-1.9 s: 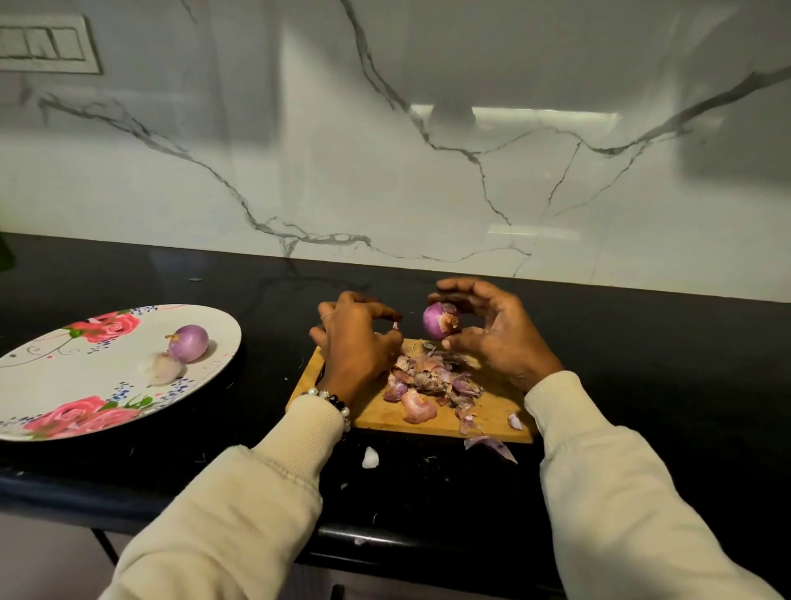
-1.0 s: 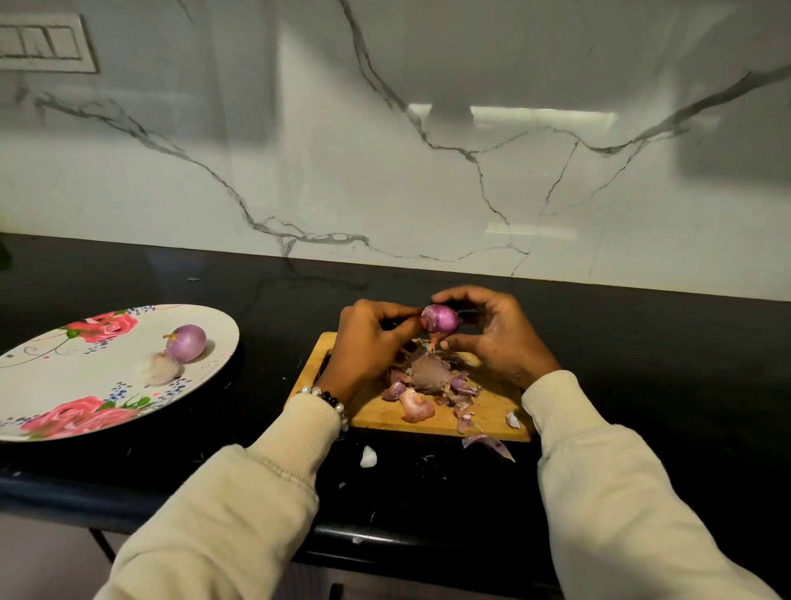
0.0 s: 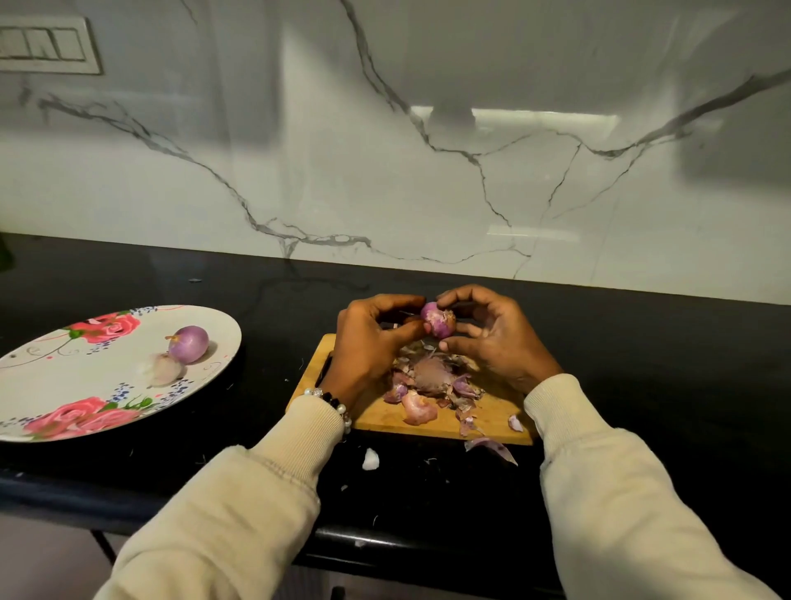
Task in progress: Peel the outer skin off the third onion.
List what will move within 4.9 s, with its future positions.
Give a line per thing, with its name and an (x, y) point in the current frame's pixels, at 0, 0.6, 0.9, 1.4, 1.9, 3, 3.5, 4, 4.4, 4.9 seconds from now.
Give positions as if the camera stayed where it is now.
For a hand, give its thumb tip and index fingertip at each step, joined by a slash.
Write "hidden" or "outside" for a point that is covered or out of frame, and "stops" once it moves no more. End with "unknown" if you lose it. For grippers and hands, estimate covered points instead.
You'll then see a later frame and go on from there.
left hand: (432, 325)/(425, 301) (424, 312)/(424, 304) (418, 320)/(422, 315) (393, 294)/(404, 297) (425, 326)/(432, 302) (409, 311)/(412, 301) (415, 311)/(415, 307) (411, 297)/(403, 317) (424, 318)/(427, 304) (420, 324)/(422, 313)
right hand: (439, 347)/(439, 307) (434, 340)/(435, 300) (428, 346)/(431, 306) (432, 342)/(438, 301) (431, 346)/(435, 303) (440, 328)/(441, 294) (435, 341)/(437, 297) (434, 345)/(439, 296) (430, 343)/(436, 303) (428, 355)/(425, 310)

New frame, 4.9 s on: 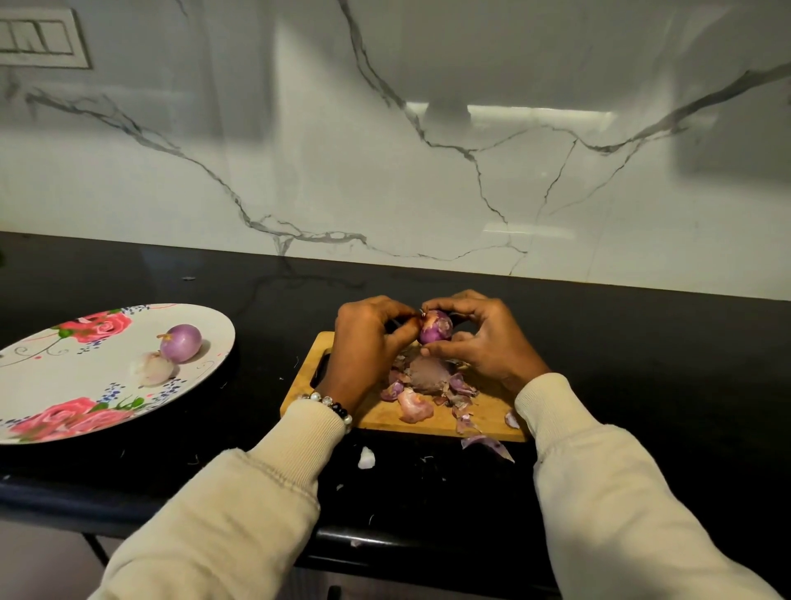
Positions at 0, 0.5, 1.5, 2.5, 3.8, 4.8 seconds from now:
left hand: (416, 321)/(418, 310) (416, 316)/(421, 302) (415, 316)/(419, 306) (417, 306)/(418, 298) stops

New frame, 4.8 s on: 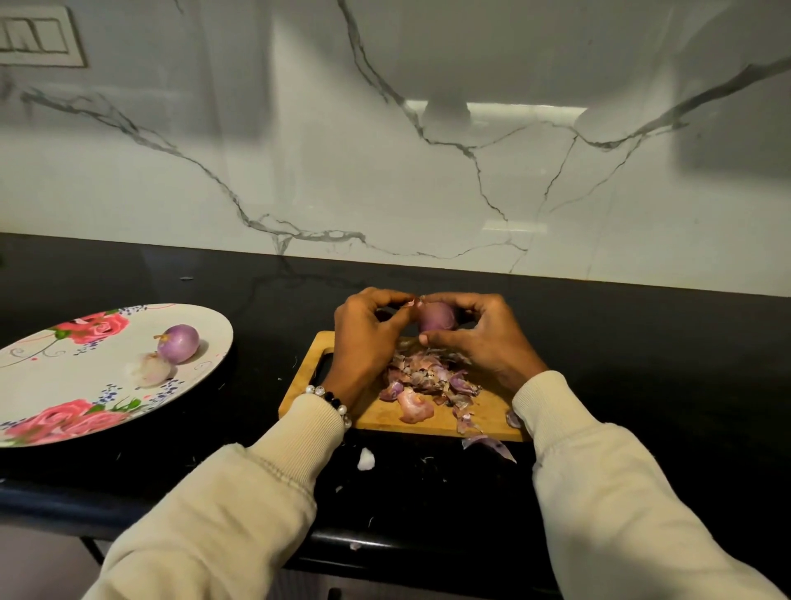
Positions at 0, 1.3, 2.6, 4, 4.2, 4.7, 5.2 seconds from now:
left hand: (417, 304)/(416, 297) (347, 284)/(358, 286) (411, 312)/(417, 307) (398, 308)/(412, 311) (414, 308)/(414, 295) (406, 305)/(414, 299) (405, 301)/(411, 304)
right hand: (421, 338)/(426, 298) (421, 339)/(420, 299) (427, 337)/(426, 298) (426, 329)/(437, 284) (420, 335)/(434, 289) stops

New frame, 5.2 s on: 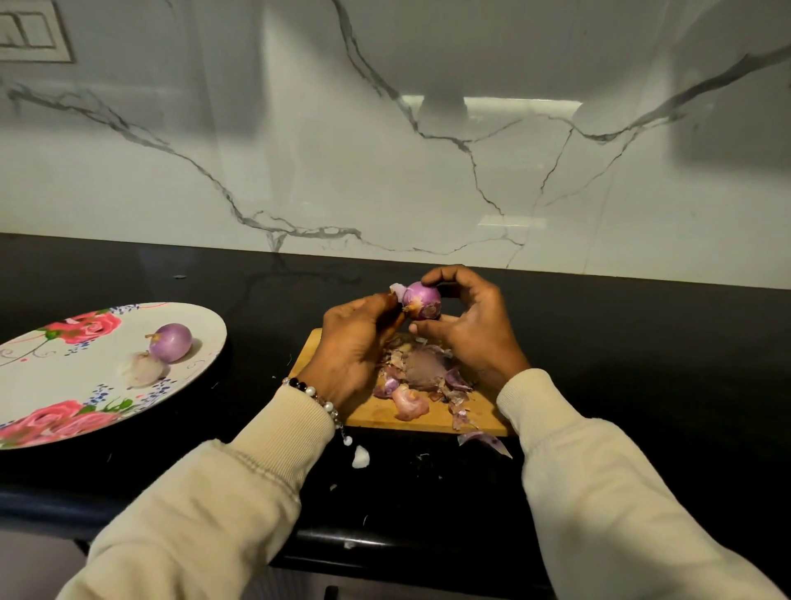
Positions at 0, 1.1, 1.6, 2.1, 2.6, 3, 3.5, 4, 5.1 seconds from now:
small red onion: (421, 302) (436, 294) (429, 302) stops
left hand: (399, 297)/(406, 300) (396, 292)/(406, 286) (412, 302)/(410, 294) stops
right hand: (409, 330)/(424, 283) (432, 311)/(439, 273) (425, 320)/(428, 284) (421, 324)/(425, 288) (424, 327)/(427, 290) (417, 332)/(434, 286) (417, 328)/(431, 288) (418, 325)/(431, 284) (422, 321)/(433, 284)

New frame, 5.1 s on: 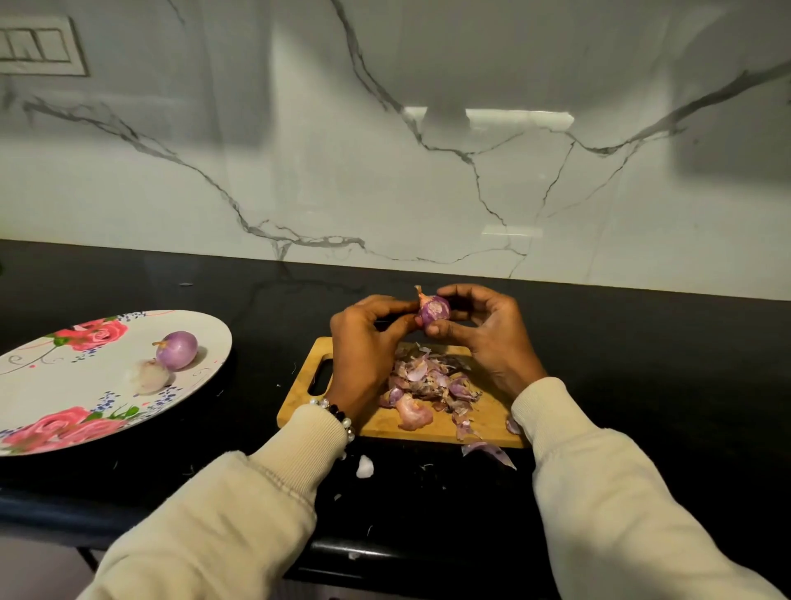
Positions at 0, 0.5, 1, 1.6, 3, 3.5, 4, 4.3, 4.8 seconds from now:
left hand: (416, 316)/(416, 300) (421, 326)/(423, 314) (414, 316)/(413, 303) (423, 320)/(422, 311) (406, 329)/(414, 311) (417, 321)/(423, 315) (402, 323)/(413, 312) (417, 320)/(418, 316) (408, 324)/(407, 324)
right hand: (425, 330)/(437, 294) (427, 337)/(436, 297) (425, 327)/(436, 292) (433, 329)/(440, 294) (423, 347)/(421, 303) (428, 345)/(428, 300) (424, 342)/(427, 295) (427, 343)/(429, 297) (421, 344)/(422, 299)

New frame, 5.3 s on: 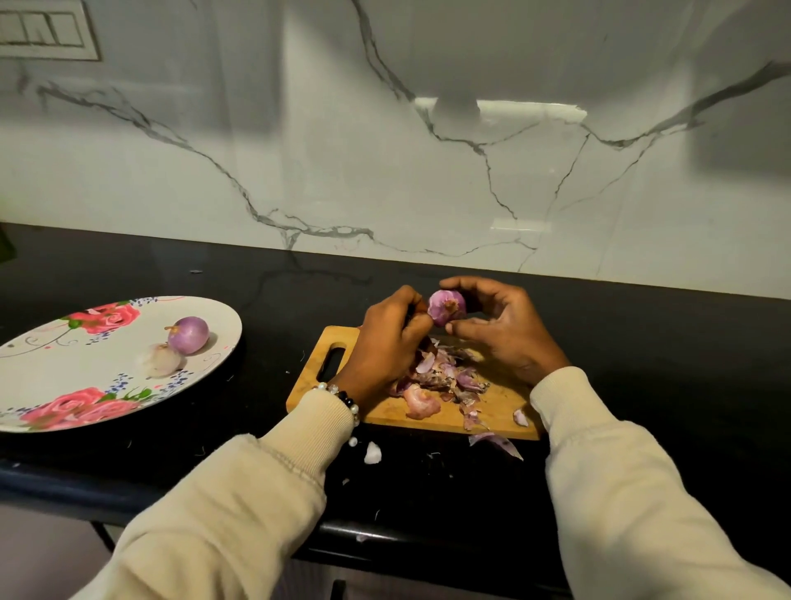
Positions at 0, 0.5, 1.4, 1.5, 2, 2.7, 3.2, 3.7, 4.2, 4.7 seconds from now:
small red onion: (446, 307) (461, 315) (457, 308) (456, 309) (447, 312) (446, 314) (453, 305) (450, 316) (441, 318) (450, 305)
left hand: (424, 312)/(425, 318) (401, 289)/(401, 295) (421, 304)/(430, 301) (430, 306)/(433, 303) (434, 317)/(441, 310) (407, 307)/(421, 301) (425, 302)/(432, 299) (428, 316)/(440, 308) (412, 313)/(424, 309) (418, 292)/(425, 308)
right hand: (446, 328)/(442, 286) (466, 317)/(448, 297) (460, 317)/(446, 286) (457, 319)/(445, 286) (449, 327)/(438, 291) (451, 329)/(438, 292) (451, 321)/(444, 283) (446, 341)/(438, 298) (441, 343)/(433, 298) (450, 326)/(445, 285)

